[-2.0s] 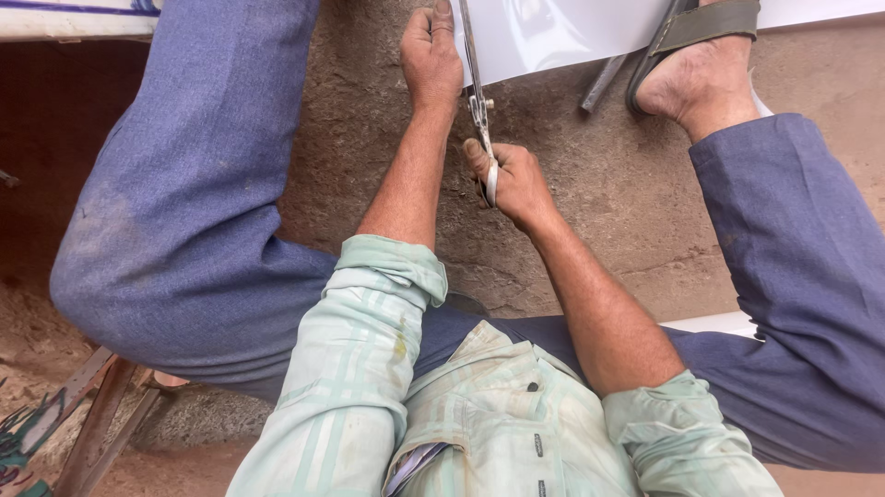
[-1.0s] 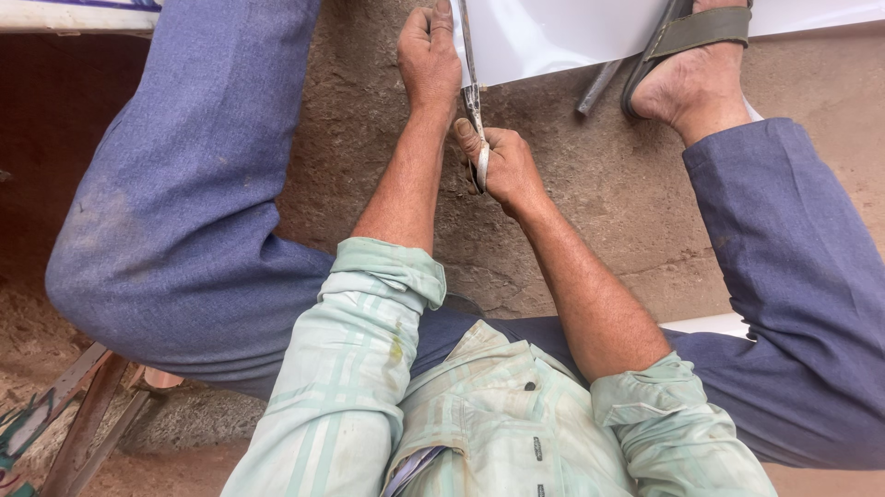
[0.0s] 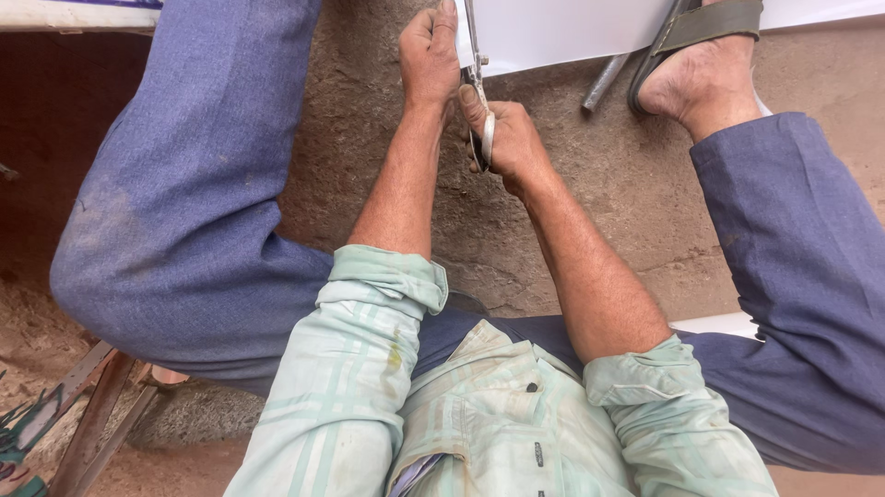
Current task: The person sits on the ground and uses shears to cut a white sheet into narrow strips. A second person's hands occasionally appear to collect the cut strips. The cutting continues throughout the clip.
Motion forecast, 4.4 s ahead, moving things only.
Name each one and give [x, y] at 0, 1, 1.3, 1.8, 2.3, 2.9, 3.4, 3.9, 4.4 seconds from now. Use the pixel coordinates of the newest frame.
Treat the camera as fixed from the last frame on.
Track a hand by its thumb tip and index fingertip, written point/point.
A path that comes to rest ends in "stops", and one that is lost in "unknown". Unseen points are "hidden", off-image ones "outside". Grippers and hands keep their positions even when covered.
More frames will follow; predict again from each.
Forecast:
large metal shears: [476, 72] [552, 166] [503, 182] [480, 126] [476, 122] [474, 133] [473, 117] [475, 98] [478, 80]
long glossy white sheet: [567, 29] [573, 28] [565, 35] [553, 47] [552, 50] [552, 48] [545, 52] [550, 50] [556, 47]
left hand: [445, 3]/[458, 35] [514, 155]/[504, 166] [447, 40]/[443, 41] [460, 56]/[458, 21] [454, 60]/[450, 22] [452, 64]/[446, 21] [453, 64]/[449, 24] [456, 60]/[453, 22] [463, 58]/[459, 22]
right hand: [468, 92]/[473, 141] [553, 206]/[534, 232] [508, 203]/[502, 243] [475, 150]/[474, 188] [468, 150]/[473, 187] [464, 160]/[471, 199] [462, 145]/[469, 186] [463, 125]/[470, 167] [464, 104]/[475, 148]

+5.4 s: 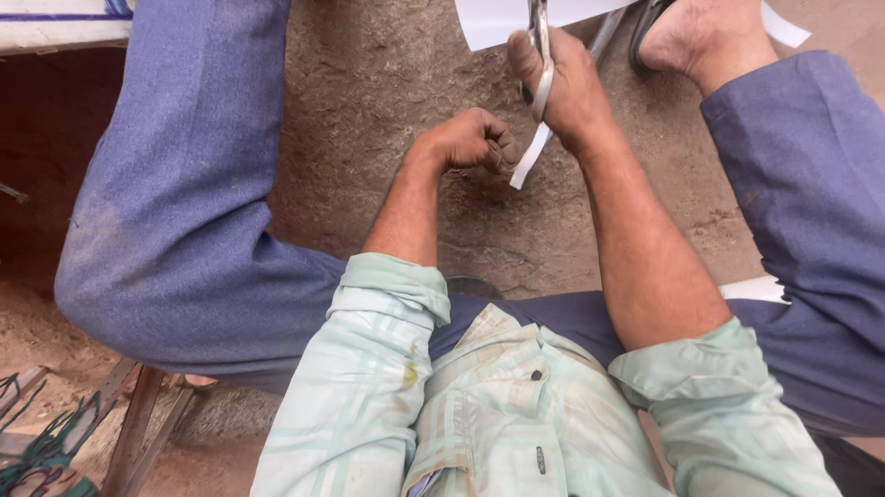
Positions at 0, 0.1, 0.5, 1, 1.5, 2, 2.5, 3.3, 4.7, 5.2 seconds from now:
large metal shears: [538, 25] [534, 24] [525, 32] [526, 173] [509, 125] [496, 114] [489, 115] [484, 80] [470, 29] [532, 186]
long glossy white sheet: [560, 12] [560, 12] [560, 12] [560, 12] [556, 12] [528, 24] [524, 25] outside outside [557, 8]
narrow white strip: [531, 155] [621, 134] stops
left hand: [495, 162]/[505, 155] [485, 138]/[492, 126] [603, 187]/[590, 171] [434, 8]/[421, 3] outside/[469, 10] [451, 8]/[461, 20] [446, 6]/[457, 22] [450, 4]/[457, 18] [490, 106]/[522, 125] [475, 14]/[474, 22]
right hand: [518, 44]/[524, 77] [526, 60]/[524, 105] [512, 83]/[514, 122] [535, 203]/[523, 243] [507, 151]/[508, 193] [490, 145]/[498, 184] [477, 149]/[493, 188] [473, 111]/[488, 154] [440, 97]/[463, 114] [537, 213]/[530, 253]

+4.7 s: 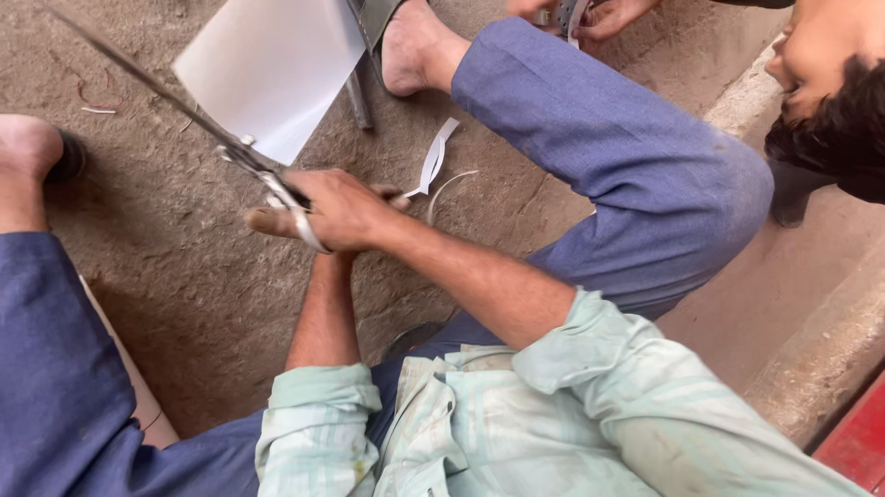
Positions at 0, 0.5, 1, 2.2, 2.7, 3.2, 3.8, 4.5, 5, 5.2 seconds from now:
large metal shears: [246, 156] [392, 231] [375, 234] [311, 199] [303, 199] [303, 198] [283, 194] [261, 171] [250, 163] [246, 157]
long glossy white sheet: [277, 69] [312, 93] [295, 92] [286, 81] [286, 83] [288, 87] [290, 93] [288, 90] [288, 89] [295, 82]
left hand: [318, 192]/[357, 188] [259, 133]/[268, 136] [261, 142]/[274, 153] [211, 135]/[239, 146] [214, 137]/[243, 150] [212, 138]/[242, 149] [214, 142]/[240, 149] [211, 141]/[239, 150] [207, 140]/[236, 148] [238, 170]/[257, 166]
right hand: [259, 221]/[296, 216] [406, 251]/[433, 281] [391, 259]/[420, 282] [321, 234]/[365, 247] [315, 230]/[353, 248] [314, 232]/[356, 247] [295, 223]/[338, 245] [270, 197]/[315, 221] [257, 194]/[301, 214] [260, 197]/[305, 213]

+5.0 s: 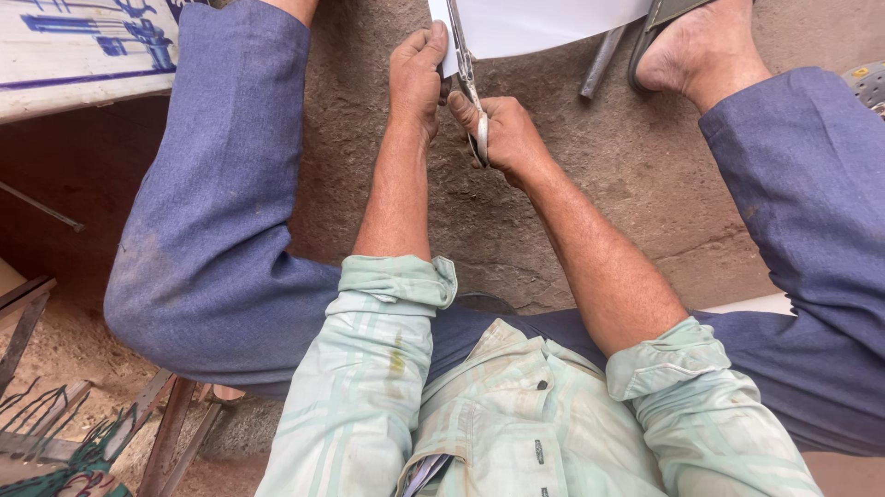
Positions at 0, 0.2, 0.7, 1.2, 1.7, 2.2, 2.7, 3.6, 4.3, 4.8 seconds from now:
large metal shears: [466, 69] [472, 63] [542, 149] [508, 158] [490, 119] [486, 121] [482, 127] [482, 78] [485, 40] [536, 140]
long glossy white sheet: [546, 22] [556, 19] [556, 19] [549, 26] [539, 36] [527, 38] [521, 43] [542, 35] [558, 28] [558, 28]
narrow white strip: hidden [430, 46] [642, 144] [642, 144] hidden hidden hidden hidden hidden hidden
narrow white strip: hidden hidden hidden hidden hidden hidden hidden hidden [443, 51] [582, 177]
left hand: [439, 27]/[454, 49] [439, 68]/[455, 75] [508, 110]/[511, 116] [458, 17]/[455, 33] [457, 14]/[462, 38] [445, 17]/[458, 44] [446, 19]/[458, 46] [451, 18]/[464, 38] [447, 48]/[458, 58] [465, 43]/[482, 56]
right hand: [456, 100]/[470, 139] [463, 105]/[478, 141] [539, 197]/[544, 225] [513, 177]/[513, 222] [485, 146]/[499, 188] [478, 149]/[491, 190] [472, 157]/[488, 197] [469, 105]/[489, 149] [477, 77]/[487, 118] [538, 181]/[531, 217]

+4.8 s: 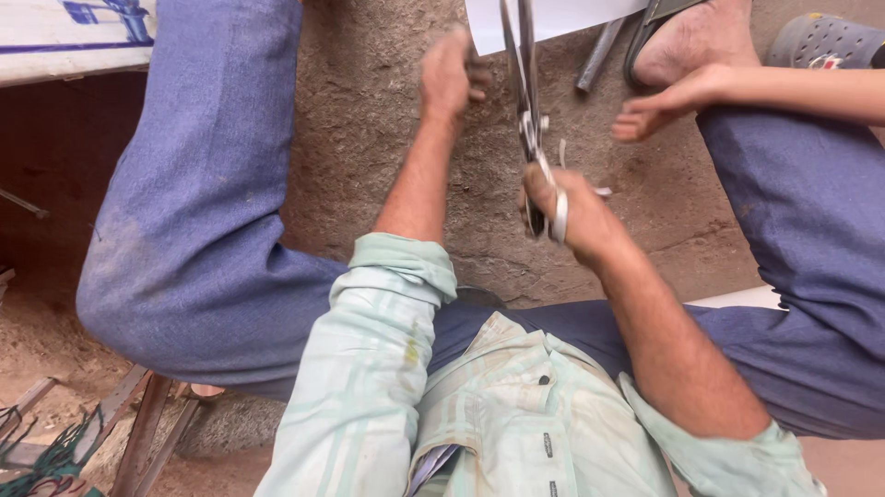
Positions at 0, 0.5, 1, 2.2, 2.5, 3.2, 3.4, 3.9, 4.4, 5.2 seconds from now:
large metal shears: [532, 133] [508, 172] [447, 143] [433, 127] [428, 102] [430, 71] [428, 61] [445, 26] [464, 165] [440, 104]
long glossy white sheet: [556, 18] [539, 19] [510, 24] [508, 26] [508, 24] [514, 22] [513, 21] [514, 22] [516, 15] [506, 25]
narrow white strip: hidden hidden hidden hidden hidden hidden hidden [503, 189] [554, 154] hidden
left hand: [459, 29]/[475, 44] [458, 6]/[460, 26] [393, 13]/[407, 41] [401, 24]/[409, 55] [397, 18]/[410, 50] [395, 13]/[410, 45] [394, 12]/[411, 42] [459, 133]/[465, 138] [413, 13]/[388, 4] [407, 24]/[413, 30]
right hand: [535, 174]/[525, 211] [513, 196]/[508, 237] [446, 172]/[457, 213] [430, 153]/[444, 195] [422, 129]/[438, 175] [425, 97]/[442, 143] [421, 88]/[440, 136] [438, 87]/[458, 123] [466, 188]/[470, 232] [434, 127]/[445, 176]

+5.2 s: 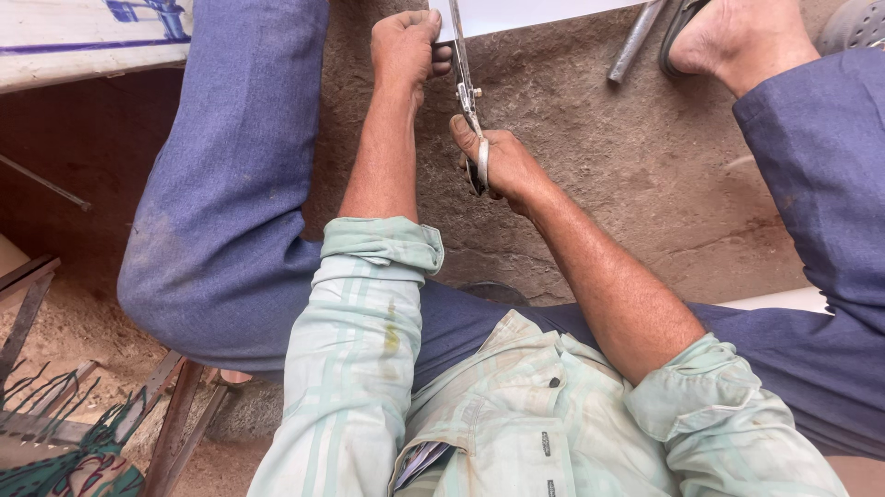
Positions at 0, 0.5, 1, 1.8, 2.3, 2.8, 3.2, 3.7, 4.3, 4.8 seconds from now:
large metal shears: [466, 97] [462, 98] [460, 72] [458, 43] outside [533, 131] [508, 140] [477, 94] [476, 91] [476, 80]
long glossy white sheet: [536, 14] [535, 13] [547, 8] outside outside outside outside outside outside outside
narrow white strip: hidden hidden hidden hidden outside [609, 127] [609, 127] [609, 127] [609, 127] hidden
left hand: [433, 16]/[438, 22] [431, 16]/[437, 20] [437, 10]/[441, 15] outside/[446, 8] [440, 10]/[443, 15] [455, 64]/[467, 63] [460, 5]/outside [453, 3]/[457, 21] [450, 11]/[456, 25] [453, 12]/[459, 26]
right hand: [459, 121]/[469, 170] [453, 122]/[468, 171] [453, 101]/[468, 152] [446, 67]/[459, 120] [455, 14]/[467, 73] [539, 169]/[525, 205] [508, 157]/[507, 203] [468, 117]/[481, 166] [466, 116]/[480, 162] [467, 111]/[481, 156]

